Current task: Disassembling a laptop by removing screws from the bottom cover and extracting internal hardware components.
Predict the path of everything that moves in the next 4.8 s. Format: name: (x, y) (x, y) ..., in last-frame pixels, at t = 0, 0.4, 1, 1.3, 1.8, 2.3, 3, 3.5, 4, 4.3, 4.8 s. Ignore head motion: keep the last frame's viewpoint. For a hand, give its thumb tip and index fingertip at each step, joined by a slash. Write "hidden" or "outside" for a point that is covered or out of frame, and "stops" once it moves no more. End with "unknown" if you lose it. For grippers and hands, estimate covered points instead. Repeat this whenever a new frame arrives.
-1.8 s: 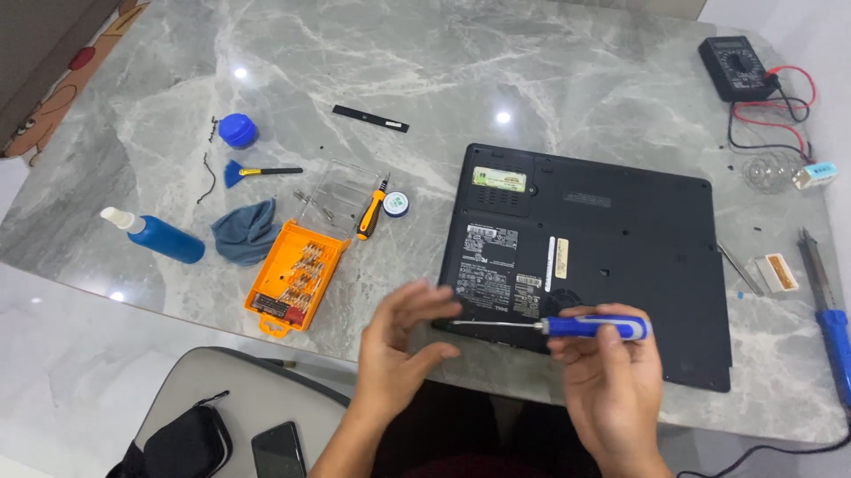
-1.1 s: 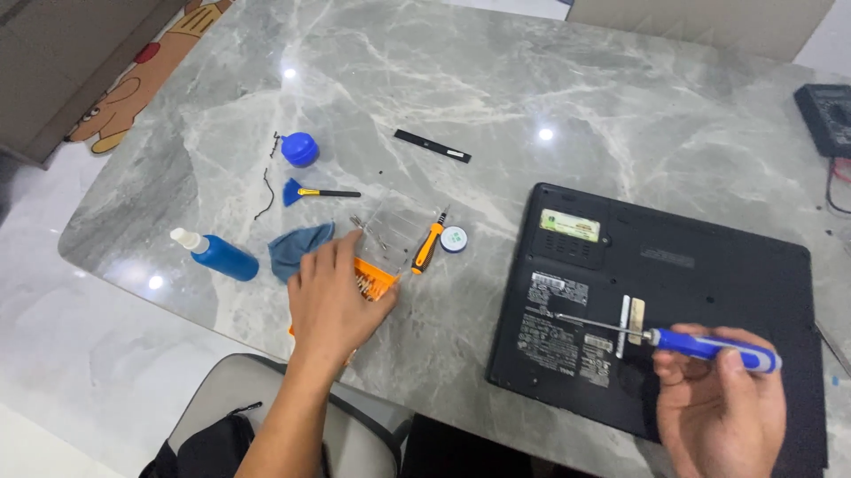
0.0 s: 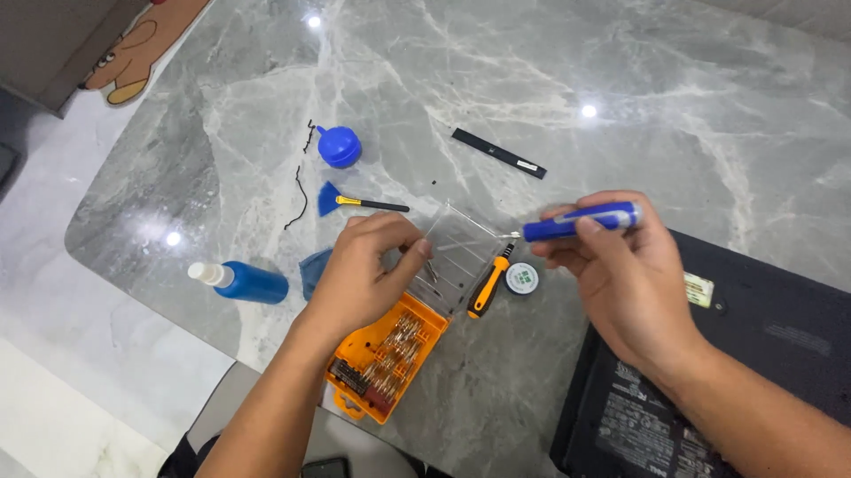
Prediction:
blue and grey screwdriver: (558, 227) (522, 252) (496, 259) (517, 247) (635, 282) outside outside outside outside outside outside
orange bit case with clear lid: (391, 345) (393, 343) (390, 346) (390, 348) (400, 361) (382, 345) stops
left hand: (426, 243)/(425, 263) (431, 269)/(432, 269) (407, 276)/(413, 271) (416, 286)/(422, 274) (471, 320)/(475, 320) (534, 341)/(558, 310) outside outside outside outside (507, 373)/(458, 291)
right hand: (585, 223)/(584, 209) (518, 261)/(514, 239) (485, 270)/(481, 253) (505, 257)/(503, 235) (650, 281)/(655, 252) outside outside outside outside outside outside

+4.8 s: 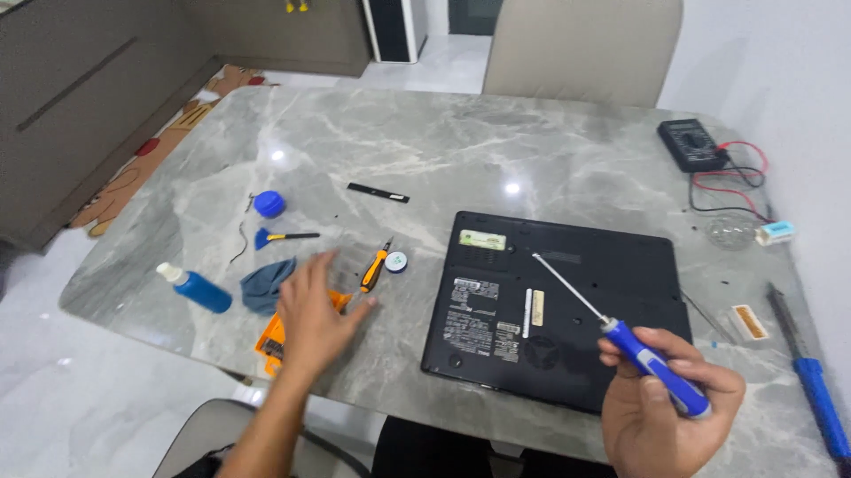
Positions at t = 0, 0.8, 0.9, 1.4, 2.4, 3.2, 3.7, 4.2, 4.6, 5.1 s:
blue and grey screwdriver: (633, 349) (656, 349) (666, 351) (687, 370) (708, 368) (829, 414) (809, 390) (725, 348) (726, 351) (739, 376)
orange bit case with clear lid: (293, 332) (315, 285) (322, 279) (412, 273) (349, 304) (309, 295) stops
left hand: (376, 301)/(338, 254) (353, 296)/(312, 228) (361, 301)/(331, 224) (441, 309)/(455, 237) (386, 298)/(346, 246) (348, 271)/(303, 238) (359, 266)/(330, 232) (455, 280)/(428, 263) (478, 254)/(454, 263) (462, 299)/(440, 273)
right hand: (651, 379)/(680, 368) (670, 375)/(703, 367) (680, 379)/(713, 370) (703, 395)/(735, 391) (749, 385)/(757, 382) outside outside/(850, 403) (777, 349)/(765, 359) (781, 351)/(767, 356) (793, 382)/(781, 380)

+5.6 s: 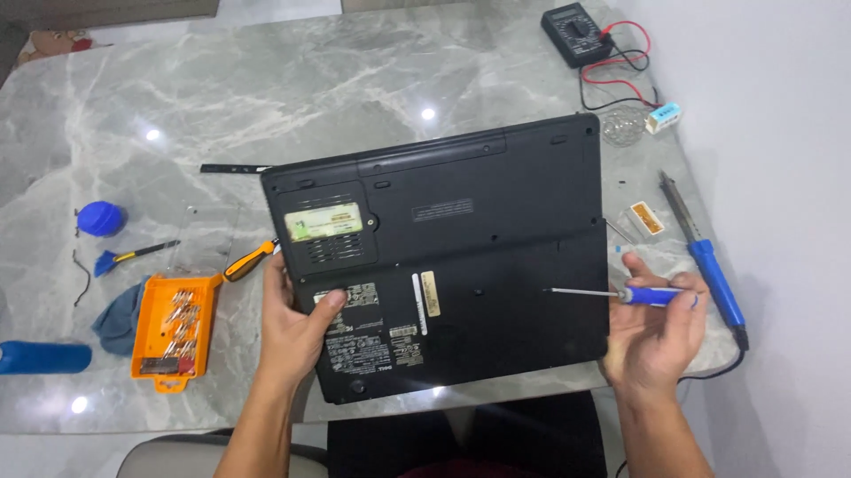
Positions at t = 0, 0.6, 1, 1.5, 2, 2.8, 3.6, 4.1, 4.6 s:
blue and grey screwdriver: (638, 295) (620, 278) (620, 279) (615, 281) (542, 233) (410, 211) (394, 222) (381, 224) (388, 228)
black laptop: (445, 259) (451, 274) (464, 273) stops
left hand: (343, 293)/(303, 250) (354, 284)/(326, 256) (366, 271)/(346, 258) (365, 281)/(348, 266) (387, 268)/(387, 238) (423, 296)/(400, 237) stops
right hand: (685, 292)/(673, 287) (663, 272)/(660, 271) (661, 268)/(660, 271) (656, 268)/(657, 270) (559, 220)/(593, 200) (397, 211)/(394, 173) (389, 216)/(373, 179) (377, 209)/(370, 189) (377, 211)/(386, 195)

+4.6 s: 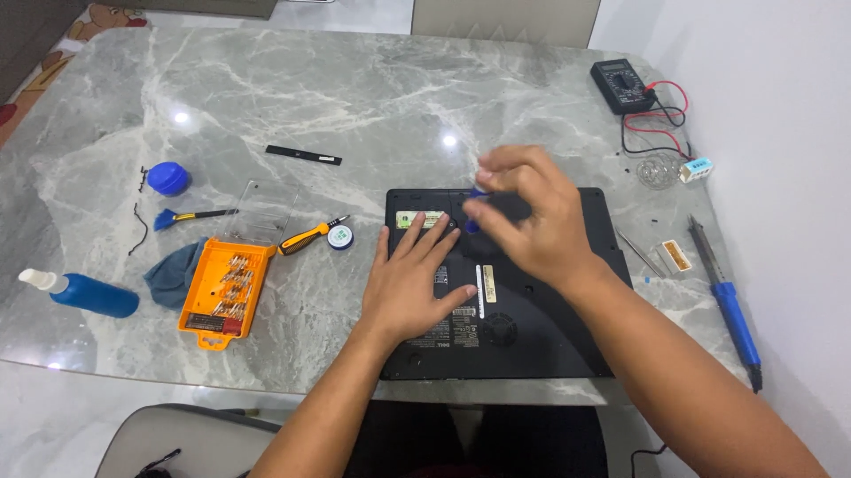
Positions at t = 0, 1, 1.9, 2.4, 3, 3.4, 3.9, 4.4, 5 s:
blue and grey screwdriver: (475, 215) (479, 218) (479, 217) (474, 216) (477, 214) (477, 213) (481, 218) (481, 218) (504, 178)
left hand: (476, 290)/(458, 234) (475, 289)/(456, 235) (469, 281)/(457, 234) (469, 281)/(455, 233) (469, 282)/(457, 233) (469, 282)/(457, 233) (468, 282)/(456, 234) (469, 281)/(457, 234) (431, 269)/(422, 221)
right hand: (468, 199)/(478, 186) (470, 198)/(485, 190) (466, 210)/(481, 196) (473, 206)/(481, 196) (476, 208)/(484, 198) (472, 208)/(479, 191) (475, 212)/(489, 195) (474, 210)/(486, 191) (516, 172)/(543, 133)

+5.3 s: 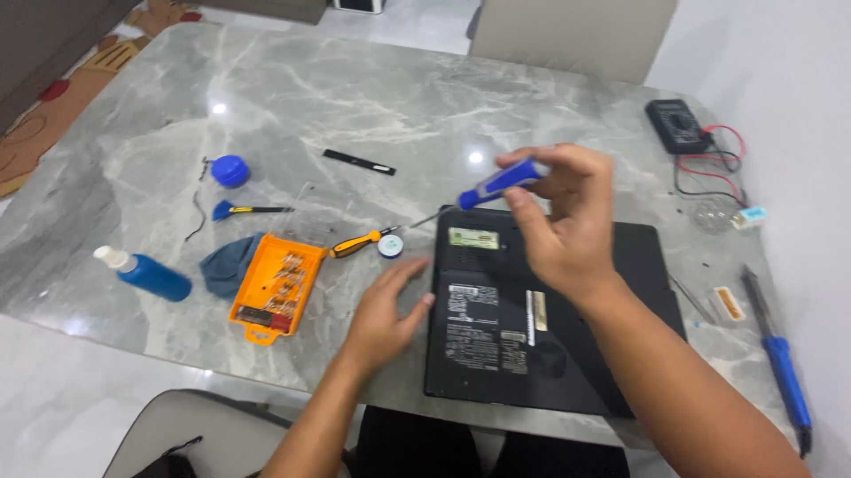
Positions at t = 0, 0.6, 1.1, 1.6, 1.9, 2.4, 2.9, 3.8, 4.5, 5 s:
blue and grey screwdriver: (485, 190) (301, 181) (321, 158) (439, 196) (444, 208) (438, 206) (433, 203) (427, 202) (469, 192) (657, 214)
left hand: (431, 299)/(431, 262) (433, 301)/(432, 266) (393, 275)/(396, 268) (363, 252)/(373, 237) (376, 256)/(379, 247) (402, 270)/(395, 259) (401, 272)/(394, 260) (410, 277)/(404, 265) (402, 269)/(390, 248) (407, 273)/(372, 244)
right hand: (509, 190)/(542, 153) (308, 178)/(304, 151) (334, 148)/(342, 118) (464, 182)/(485, 157) (468, 197)/(487, 171) (453, 195)/(467, 162) (446, 188)/(457, 152) (439, 191)/(440, 152) (491, 181)/(501, 137) (701, 203)/(735, 170)

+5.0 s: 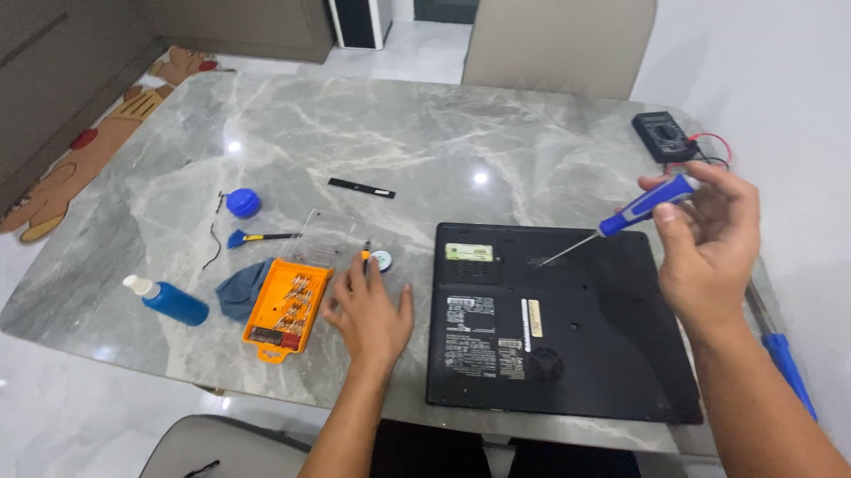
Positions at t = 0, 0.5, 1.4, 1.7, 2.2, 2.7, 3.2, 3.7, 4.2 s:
blue and grey screwdriver: (628, 216) (709, 247) (639, 251) (632, 250) (631, 251) (627, 253) (619, 258) (647, 245) (689, 232)
orange and black screwdriver: (366, 258) (348, 262) (339, 272) stops
left hand: (407, 287)/(374, 262) (415, 289)/(389, 267) (418, 294)/(399, 261) (418, 295)/(400, 264) (418, 294)/(402, 267) (418, 295)/(403, 269) (418, 295)/(406, 273) (419, 295)/(407, 273) (469, 257)/(466, 233)
right hand: (667, 204)/(692, 171) (739, 248)/(775, 217) (645, 253)/(655, 225) (638, 251)/(643, 223) (638, 251)/(644, 223) (633, 253)/(637, 223) (621, 262)/(619, 232) (649, 245)/(666, 213) (704, 234)/(745, 203)

